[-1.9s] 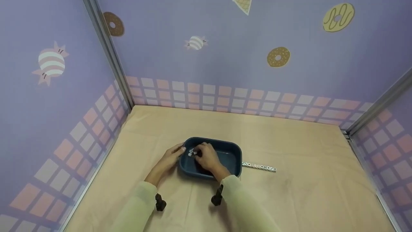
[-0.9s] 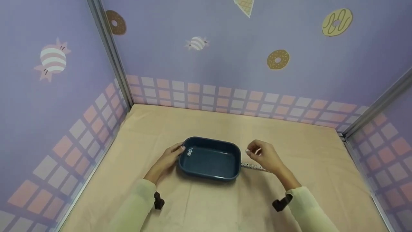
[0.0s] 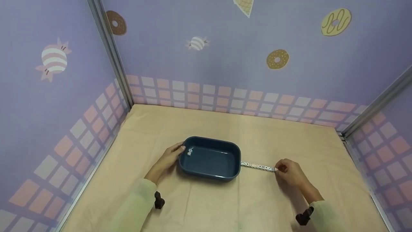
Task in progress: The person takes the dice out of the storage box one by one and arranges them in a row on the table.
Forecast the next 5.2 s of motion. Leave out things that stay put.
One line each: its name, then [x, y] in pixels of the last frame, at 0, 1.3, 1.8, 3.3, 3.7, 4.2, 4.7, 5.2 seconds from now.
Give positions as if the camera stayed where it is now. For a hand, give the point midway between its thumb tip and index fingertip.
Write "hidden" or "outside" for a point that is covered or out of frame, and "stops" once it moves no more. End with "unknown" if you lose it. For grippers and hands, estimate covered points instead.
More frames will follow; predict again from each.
small white die: [191, 151] [191, 151] [191, 151] [212, 153] [251, 153] [278, 163] [279, 170] [278, 170]
right hand: [274, 167] [252, 155] [205, 145] [209, 150] [247, 151] [275, 161] [276, 167] [275, 167]

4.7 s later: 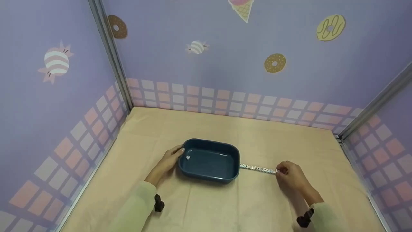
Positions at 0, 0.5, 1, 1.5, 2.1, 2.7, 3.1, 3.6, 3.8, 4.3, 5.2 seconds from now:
small white die: [188, 157] [188, 157] [188, 157] [188, 157] [188, 158] [213, 162] [256, 161] [281, 168] [282, 172] stops
right hand: [274, 169] [274, 169] [247, 154] [200, 150] [185, 156] [210, 160] [252, 159] [278, 166] [279, 169] stops

